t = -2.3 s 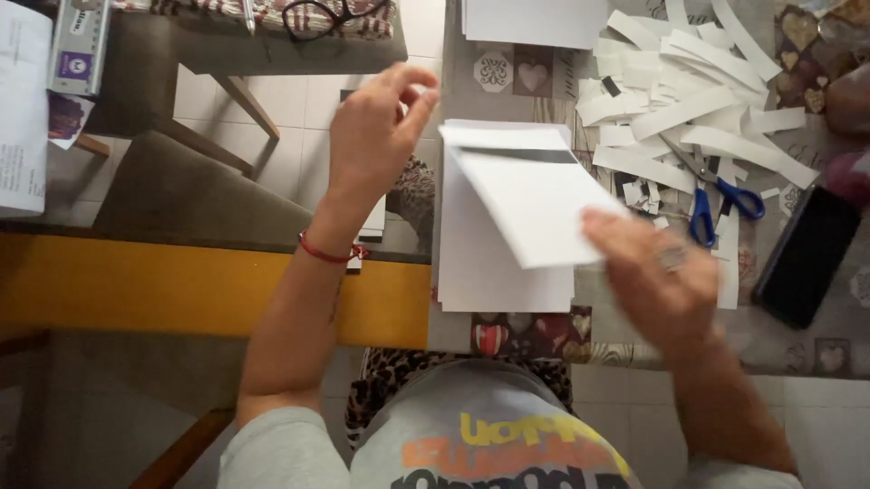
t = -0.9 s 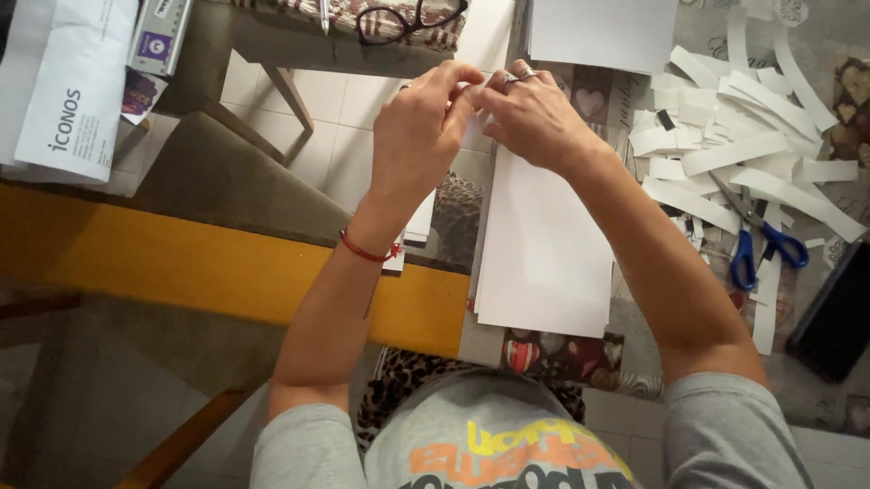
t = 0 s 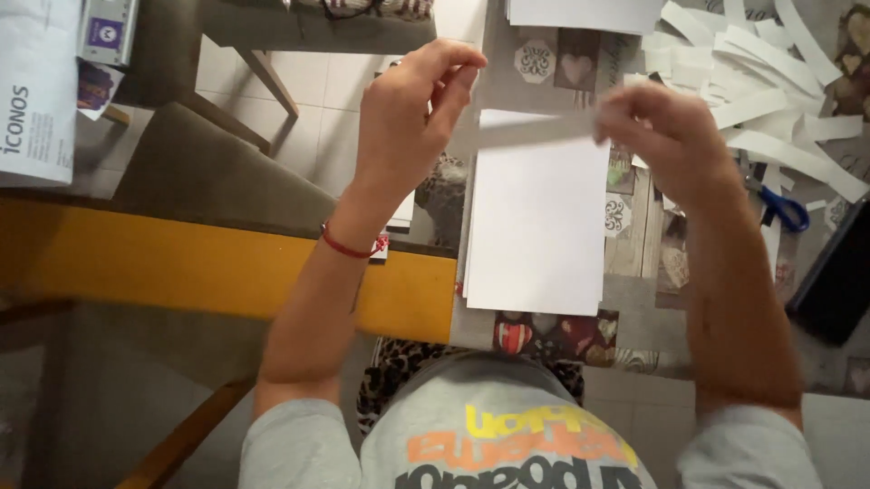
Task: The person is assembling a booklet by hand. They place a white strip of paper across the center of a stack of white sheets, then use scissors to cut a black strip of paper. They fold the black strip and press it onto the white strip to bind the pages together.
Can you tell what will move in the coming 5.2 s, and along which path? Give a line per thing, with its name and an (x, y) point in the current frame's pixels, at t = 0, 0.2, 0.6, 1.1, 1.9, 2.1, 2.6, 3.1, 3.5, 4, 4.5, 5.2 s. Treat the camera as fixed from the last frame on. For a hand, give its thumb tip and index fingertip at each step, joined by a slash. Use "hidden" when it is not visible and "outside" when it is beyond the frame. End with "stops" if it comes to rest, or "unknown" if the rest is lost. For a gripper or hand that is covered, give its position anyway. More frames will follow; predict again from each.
black adhesive strip: (544, 132) (566, 180) (549, 190) (558, 184) (556, 180) (559, 177) (553, 183) stops
left hand: (468, 71)/(481, 68) (483, 87)/(488, 86) (473, 135)/(465, 142) (478, 130)/(473, 136) (472, 172)/(461, 189) (482, 182)/(465, 189) (483, 190)/(462, 189) (483, 192)/(464, 191) (483, 193)/(463, 189) (481, 174)/(457, 187) stops
right hand: (608, 120)/(606, 136) (628, 177)/(621, 172) (609, 189)/(610, 174) (631, 187)/(630, 152) (632, 181)/(632, 151) (635, 173)/(631, 155) (621, 183)/(620, 163) (629, 174)/(619, 164) (623, 177)/(612, 168) (619, 178)/(617, 160) (623, 180)/(628, 156) (616, 184)/(625, 153)

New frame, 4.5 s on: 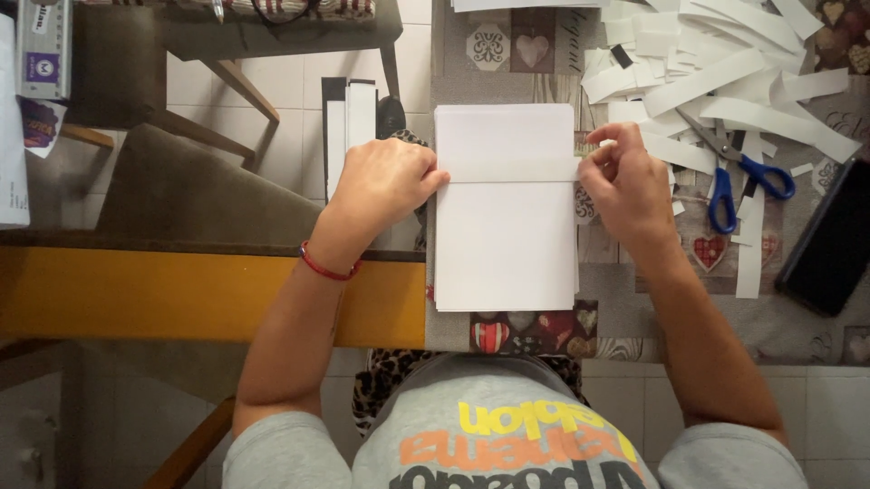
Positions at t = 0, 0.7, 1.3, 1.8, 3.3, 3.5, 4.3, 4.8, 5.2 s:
black adhesive strip: (513, 170) (512, 170) (531, 171) (642, 139) (669, 133) (669, 139) (665, 145) (665, 143) (613, 155)
blue-handled scissors: (730, 159) (730, 159) (730, 159) (701, 132) (676, 220) (658, 208) (657, 209) (717, 191) (753, 161)
left hand: (437, 172)/(419, 190) (436, 172)/(420, 190) (525, 155)/(519, 140) (638, 126)/(628, 139) (677, 117)/(654, 129) (677, 132)/(656, 136) (674, 137)/(656, 140) (675, 130)/(660, 137) (653, 93)/(642, 103)
right hand: (589, 166)/(591, 140) (582, 171)/(588, 138) (584, 167)/(596, 142) (726, 147)/(736, 124) (656, 260)/(649, 236) (629, 248)/(637, 224) (618, 240)/(629, 234) (663, 223)/(686, 213) (732, 202)/(783, 179)

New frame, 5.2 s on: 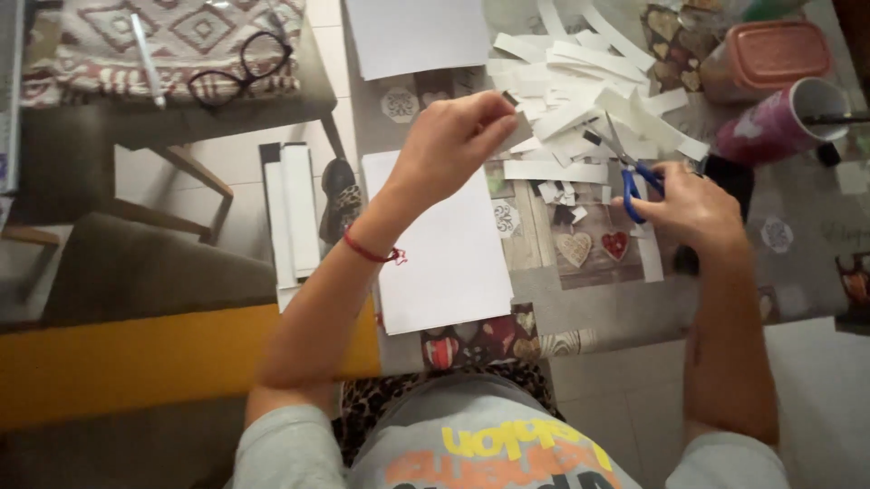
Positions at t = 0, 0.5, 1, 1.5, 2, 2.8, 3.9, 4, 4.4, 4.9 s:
black adhesive strip: (505, 172) (437, 194) (440, 203) (445, 192) (445, 190) (446, 183) (447, 181) (446, 184) (444, 183) (453, 181)
blue-handled scissors: (628, 166) (593, 167) stops
left hand: (515, 119)/(512, 129) (422, 170)/(421, 154) (419, 192)/(419, 176) (455, 225)/(451, 166) (460, 234)/(450, 168) (459, 239)/(452, 168) (456, 241)/(451, 166) (457, 239)/(449, 164) (456, 240)/(443, 162) (444, 239)/(437, 156)
right hand: (618, 200)/(654, 176) (494, 172)/(497, 153) (431, 187)/(440, 176) (441, 188)/(444, 177) (443, 187)/(443, 182) (444, 188)/(444, 186) (447, 185)/(447, 178) (445, 186)/(446, 179) stops

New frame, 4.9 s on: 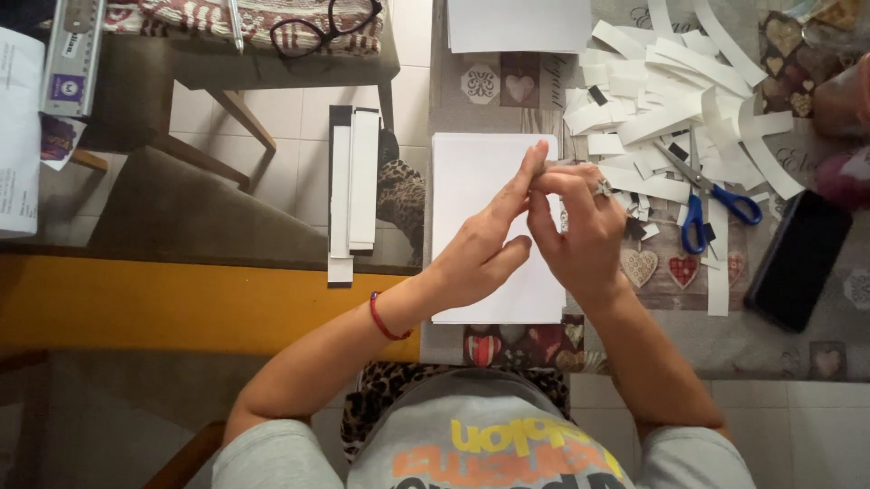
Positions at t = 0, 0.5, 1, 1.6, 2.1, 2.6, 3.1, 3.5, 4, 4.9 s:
black adhesive strip: (541, 177) (540, 176) (544, 185) (547, 145) (524, 156) (519, 170) (515, 180) (499, 188) stops
left hand: (518, 236)/(533, 148) (518, 238)/(536, 150) (533, 214)/(551, 167) (476, 168)/(481, 163) (480, 164)/(490, 153) (474, 171)/(486, 158) (462, 170)/(469, 165) (452, 177)/(449, 177) (449, 167)/(451, 175) (447, 170)/(447, 177)
right hand: (531, 185)/(531, 180) (534, 191)/(536, 187) (541, 196)/(542, 200) (735, 124)/(737, 124) (744, 126)/(764, 81) (565, 190)/(535, 204) (578, 180)/(563, 172) (555, 183)/(547, 175) stops

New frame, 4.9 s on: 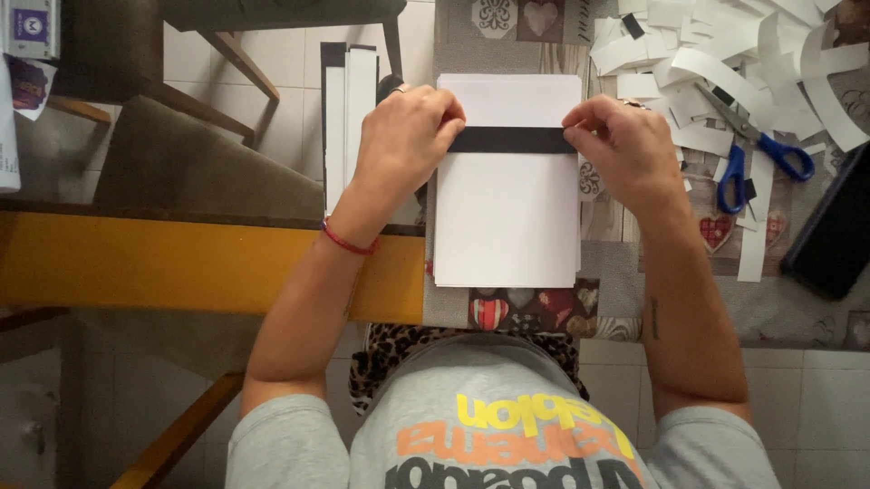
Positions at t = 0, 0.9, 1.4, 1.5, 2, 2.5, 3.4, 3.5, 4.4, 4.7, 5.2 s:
white paper sheet: (507, 182) (507, 182) (507, 182) (507, 182) (507, 182) (507, 182) (507, 182) (507, 182) (528, 183) (527, 183) (512, 202)
black adhesive strip: (510, 140) (510, 140) (509, 141) (510, 140) (509, 141) (510, 141) (508, 140) (502, 140) (529, 139) (530, 147) (512, 169)
left hand: (454, 118)/(455, 126) (455, 117)/(455, 127) (453, 116)/(454, 127) (454, 116)/(454, 127) (455, 115)/(454, 127) (447, 112)/(447, 127) (483, 120)/(485, 81) (499, 135)/(505, 65) (470, 129)/(470, 64) (456, 125)/(464, 73) (437, 107)/(454, 61)
right hand: (570, 133)/(567, 128) (567, 136)/(566, 128) (569, 134)/(566, 127) (567, 133)/(566, 127) (564, 132)/(568, 130) (562, 133)/(567, 128) (538, 123)/(538, 110) (490, 163)/(495, 103) (543, 200)/(607, 112) (512, 298)/(523, 218) (538, 281)/(529, 274)

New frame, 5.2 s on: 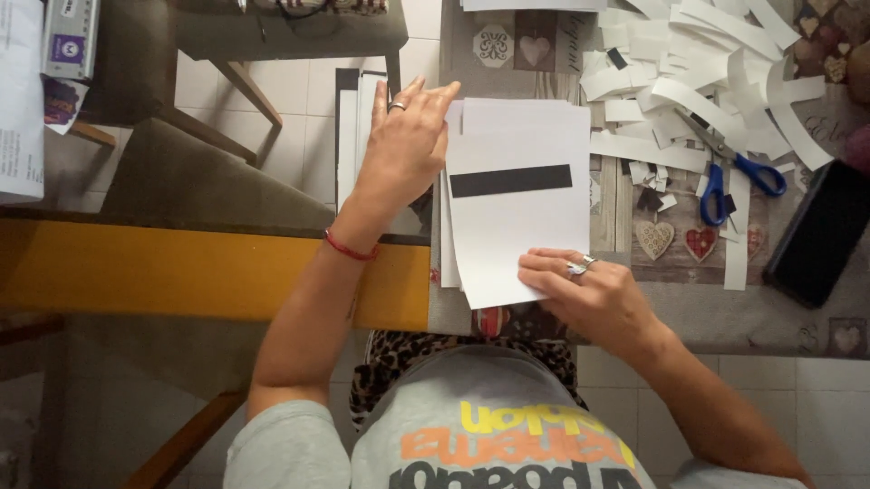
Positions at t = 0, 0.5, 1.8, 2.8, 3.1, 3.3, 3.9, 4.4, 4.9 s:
white paper sheet: (511, 212) (644, 94) outside outside stops
black adhesive strip: (511, 181) (569, 37) outside hidden hidden hidden hidden hidden hidden
white-backed adhesive strip: (367, 122) (367, 122) (367, 122) (367, 122) (367, 122) (369, 147) (372, 147) (417, 81) (422, 107)
left hand: (441, 126)/(457, 85) (424, 86)/(420, 31) (428, 108)/(454, 69) (321, 53)/(331, 9) (298, 51)/outside (307, 56)/(315, 8) (358, 52)/(356, 34) (416, 63)/(422, 69) (433, 95)/(423, 108)
right hand: (537, 285)/(528, 278) (749, 124)/(712, 96) outside (413, 84)/(401, 76) (377, 123)/(380, 67) (373, 135)/(384, 83) (384, 100)/(398, 86) (423, 32)/(431, 49) (461, 67)/(475, 68)

